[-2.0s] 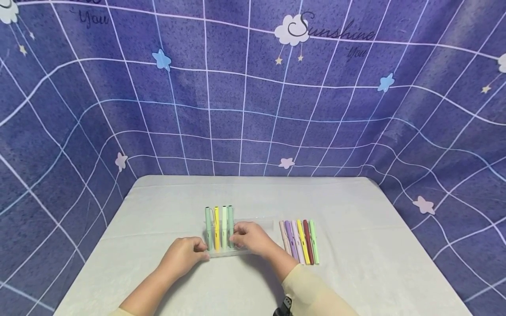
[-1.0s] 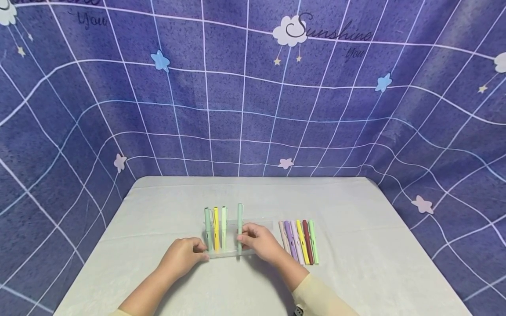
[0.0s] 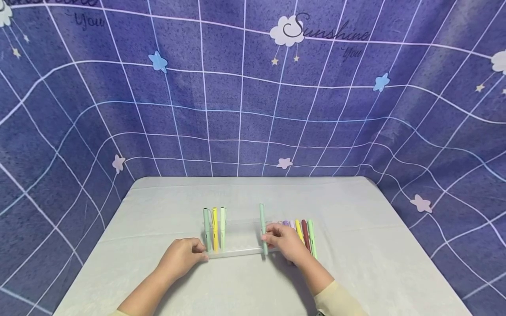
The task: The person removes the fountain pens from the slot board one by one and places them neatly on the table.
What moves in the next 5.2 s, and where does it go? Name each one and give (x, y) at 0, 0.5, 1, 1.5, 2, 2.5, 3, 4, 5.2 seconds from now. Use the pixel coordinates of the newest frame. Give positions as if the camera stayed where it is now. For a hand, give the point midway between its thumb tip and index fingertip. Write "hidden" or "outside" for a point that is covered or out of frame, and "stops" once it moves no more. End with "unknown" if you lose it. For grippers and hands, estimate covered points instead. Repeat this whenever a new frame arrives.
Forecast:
sage green fountain pen: (263, 229) (280, 229) (308, 230) (319, 239) (319, 241) stops
pale mint-white fountain pen: (223, 228) (223, 228) (223, 228) (223, 228) (223, 228) (223, 228) (223, 228) (223, 228) (233, 230)
right hand: (257, 235) (275, 232) (302, 233) (313, 244) (314, 245) (315, 241) (275, 226) (216, 238) (226, 237)

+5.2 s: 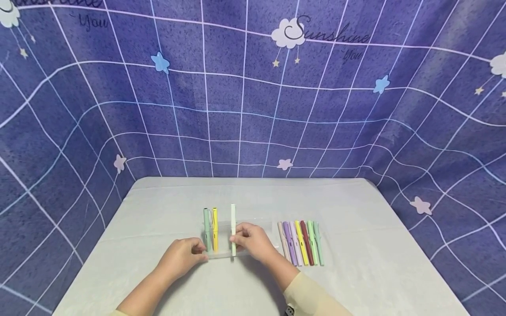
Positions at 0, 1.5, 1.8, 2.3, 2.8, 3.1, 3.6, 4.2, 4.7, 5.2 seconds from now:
pale mint-white fountain pen: (233, 230) (267, 228) (278, 228) (309, 227) (325, 240) stops
right hand: (226, 237) (260, 234) (271, 232) (302, 232) (320, 245) (320, 247) (319, 246) (264, 229) (222, 234) (210, 237)

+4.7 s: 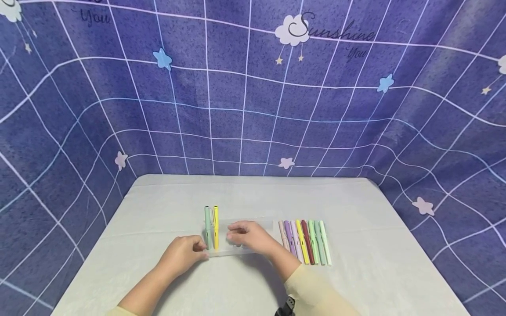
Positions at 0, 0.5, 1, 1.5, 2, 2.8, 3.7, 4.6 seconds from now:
yellow fountain pen: (217, 228) (216, 228) (213, 229) (216, 228) (220, 226) (240, 228) (268, 228) (302, 233)
right hand: (223, 232) (211, 235) (210, 240) (211, 237) (214, 236) (232, 237) (261, 236) (295, 239)

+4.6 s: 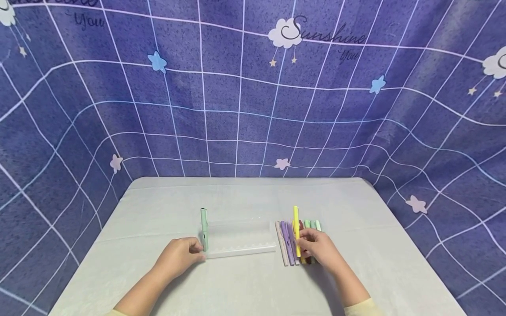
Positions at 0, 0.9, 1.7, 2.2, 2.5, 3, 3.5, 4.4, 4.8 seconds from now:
yellow fountain pen: (297, 232) (328, 240) (322, 242) stops
light green fountain pen: (205, 229) (205, 229) (205, 229) (205, 229) (205, 229) (205, 230) (207, 227) (229, 227) (234, 228)
right hand: (291, 239) (324, 250) (311, 229) (241, 231) (214, 234) (200, 238) (201, 235) (223, 235) (229, 236)

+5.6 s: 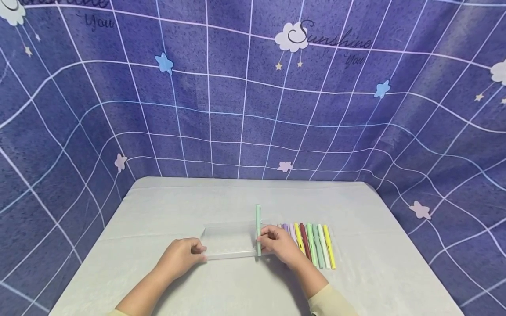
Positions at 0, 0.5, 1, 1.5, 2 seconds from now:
light green fountain pen: (259, 231) (277, 232) (295, 235) (327, 237) (335, 244)
right hand: (252, 238) (271, 239) (290, 240) (323, 243) (333, 250)

